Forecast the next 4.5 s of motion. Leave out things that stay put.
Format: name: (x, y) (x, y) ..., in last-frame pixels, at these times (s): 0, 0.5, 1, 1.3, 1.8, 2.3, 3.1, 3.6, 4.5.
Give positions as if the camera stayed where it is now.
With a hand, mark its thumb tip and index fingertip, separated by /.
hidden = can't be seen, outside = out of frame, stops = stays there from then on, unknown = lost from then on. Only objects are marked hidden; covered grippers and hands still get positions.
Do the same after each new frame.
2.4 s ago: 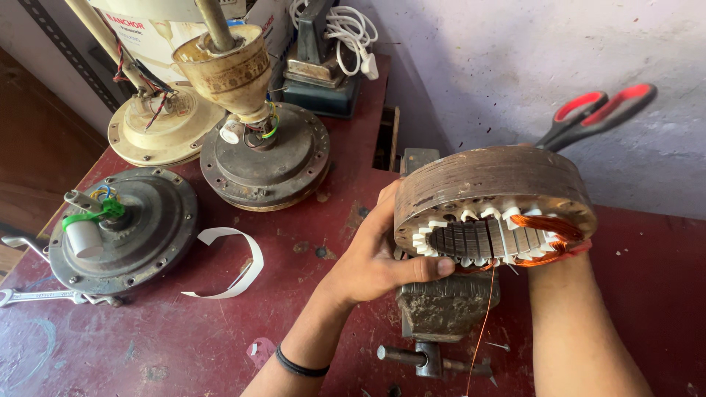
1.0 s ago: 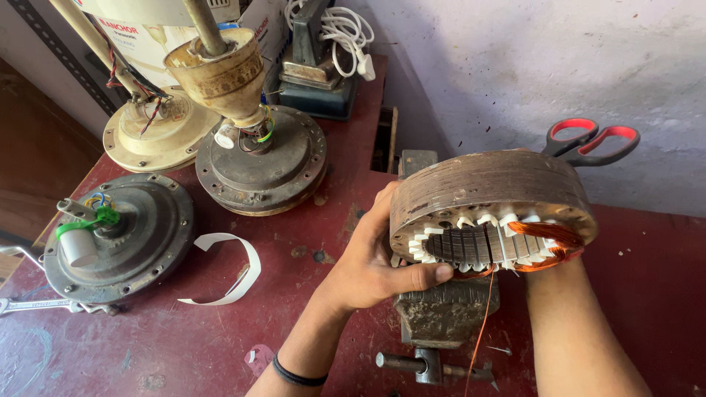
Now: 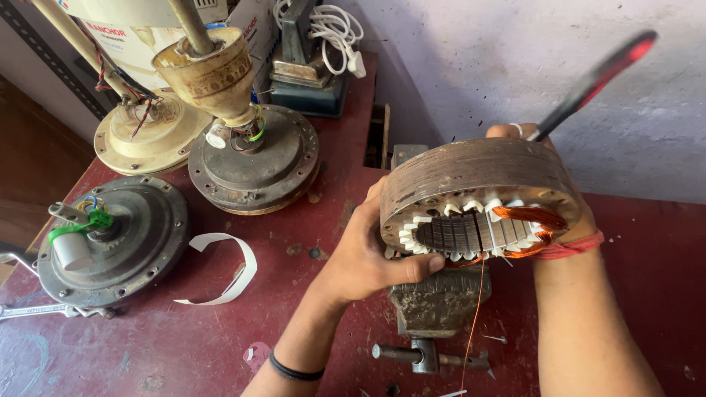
red and black scissors: (557, 117) (565, 107) (548, 112) (540, 111) (532, 104) (531, 101) (662, 132) outside hidden
left hand: (440, 267)/(435, 182) (444, 269)/(443, 193) (453, 271)/(448, 186) (452, 273)/(446, 182) (455, 269)/(447, 178) (455, 271)/(455, 195) (447, 276)/(447, 196) (446, 278)/(436, 189) (455, 288)/(453, 206)
right hand: (531, 155)/(502, 153) (507, 146)/(504, 156) (491, 133)/(483, 120) (507, 133)/(489, 118) (484, 129)/(481, 128) (486, 122)/(487, 121) (702, 73)/(687, 93) (527, 374)/(554, 361) (496, 284)/(509, 201)

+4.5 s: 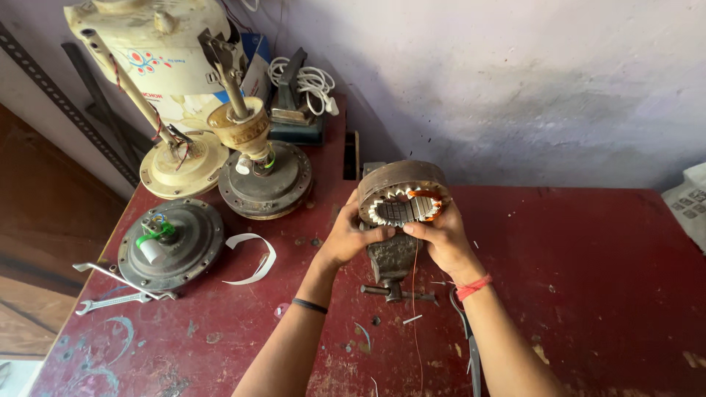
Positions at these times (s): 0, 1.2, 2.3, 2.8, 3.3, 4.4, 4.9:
thin copper wire strand: (414, 303) (420, 295) (418, 314) (419, 318) (416, 376) (423, 283) (417, 338)
left hand: (393, 235)/(390, 193) (390, 226)/(386, 198) (390, 222)/(385, 191) (392, 224)/(386, 187) (391, 263)/(403, 244) (360, 244)/(346, 215) (360, 148)/(394, 175)
right hand: (410, 227)/(418, 187) (419, 263)/(421, 260) (416, 264)/(417, 264) outside (391, 310)/(413, 277) (433, 234)/(435, 224) (413, 215)/(413, 205)

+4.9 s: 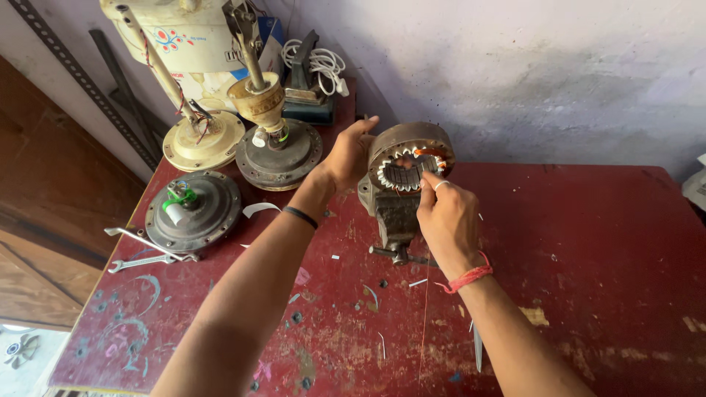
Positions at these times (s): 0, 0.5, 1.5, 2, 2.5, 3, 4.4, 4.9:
thin copper wire strand: (426, 303) (423, 283) (421, 287) (422, 294) (428, 292) (429, 290) (426, 196) (433, 256)
left hand: (373, 119)/(405, 147) (391, 109)/(417, 139) (362, 159)/(392, 156) (407, 190)/(401, 167) (405, 189)/(399, 163) (408, 197)/(398, 156) (407, 195)/(402, 152) (405, 197)/(406, 166)
right hand: (424, 180)/(424, 172) (408, 197)/(414, 184) (404, 198)/(406, 193) (405, 205)/(412, 188) (418, 200)/(425, 185) (423, 195)/(428, 189) (429, 207)/(431, 203) (432, 220)/(433, 217)

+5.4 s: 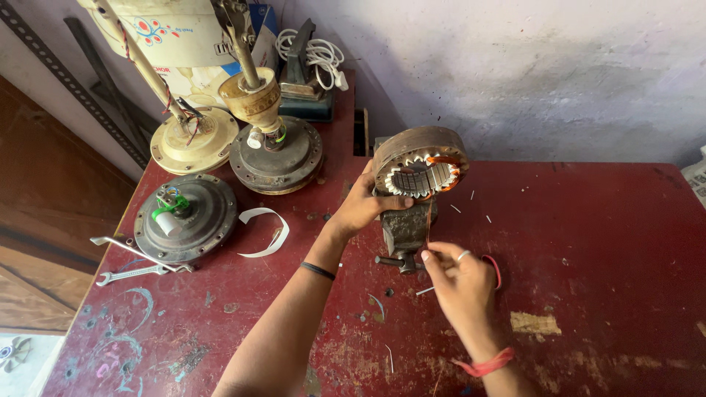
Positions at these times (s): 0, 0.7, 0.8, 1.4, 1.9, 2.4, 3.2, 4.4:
thin copper wire strand: (429, 245) (441, 260) stops
left hand: (411, 203)/(409, 169) (410, 201)/(404, 164) (410, 202)/(404, 165) (408, 200)/(400, 156) (408, 201)/(400, 160) (404, 201)/(395, 160) (408, 206)/(399, 161) (413, 201)/(401, 157)
right hand: (428, 256)/(431, 247) (426, 197)/(431, 156) (427, 197)/(432, 157) (427, 197)/(435, 152) (428, 197)/(430, 153) (424, 192)/(425, 155) (429, 197)/(424, 164) (425, 196)/(425, 167)

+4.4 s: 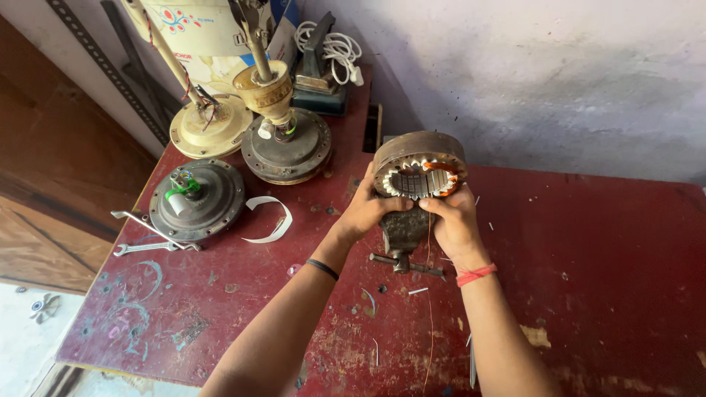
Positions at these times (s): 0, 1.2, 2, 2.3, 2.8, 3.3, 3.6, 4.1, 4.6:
red and black scissors: (470, 344) (470, 344) (470, 344) (470, 344) (470, 344) (478, 279) (568, 126) (429, 96) (411, 100)
thin copper wire strand: (429, 281) (428, 283) (426, 287) (435, 298) (425, 292) stops
left hand: (411, 206)/(404, 161) (406, 204)/(406, 179) (408, 204)/(408, 179) (407, 205)/(408, 177) (408, 204)/(407, 179) (408, 201)/(408, 173) stops
right hand: (424, 202)/(427, 173) (426, 262)/(430, 262) (425, 211)/(436, 204) (429, 232)/(430, 232) (471, 332)/(489, 347) (477, 309)/(477, 318) (528, 158)/(526, 160) (426, 127)/(427, 129) (423, 134)/(424, 137)

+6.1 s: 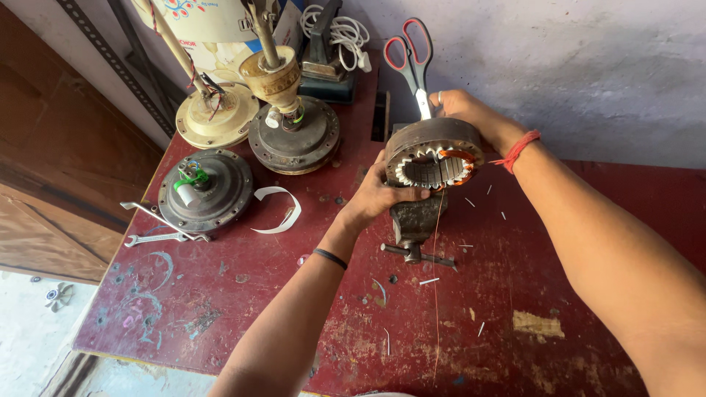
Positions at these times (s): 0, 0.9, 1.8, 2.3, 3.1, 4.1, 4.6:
red and black scissors: (418, 84) (418, 85) (430, 72) (444, 78) (452, 69) (444, 79) (459, 103)
left hand: (429, 196)/(424, 162) (433, 200)/(416, 146) (432, 197)/(412, 140) (435, 201)/(428, 152) (435, 202)/(429, 157) (432, 201)/(425, 153) (429, 203)/(421, 152)
right hand: (428, 122)/(426, 123) (426, 123)/(423, 125) (432, 117)/(432, 119) (441, 129)/(441, 133) (450, 115)/(451, 116) (445, 119)/(446, 124) (471, 123)/(470, 130)

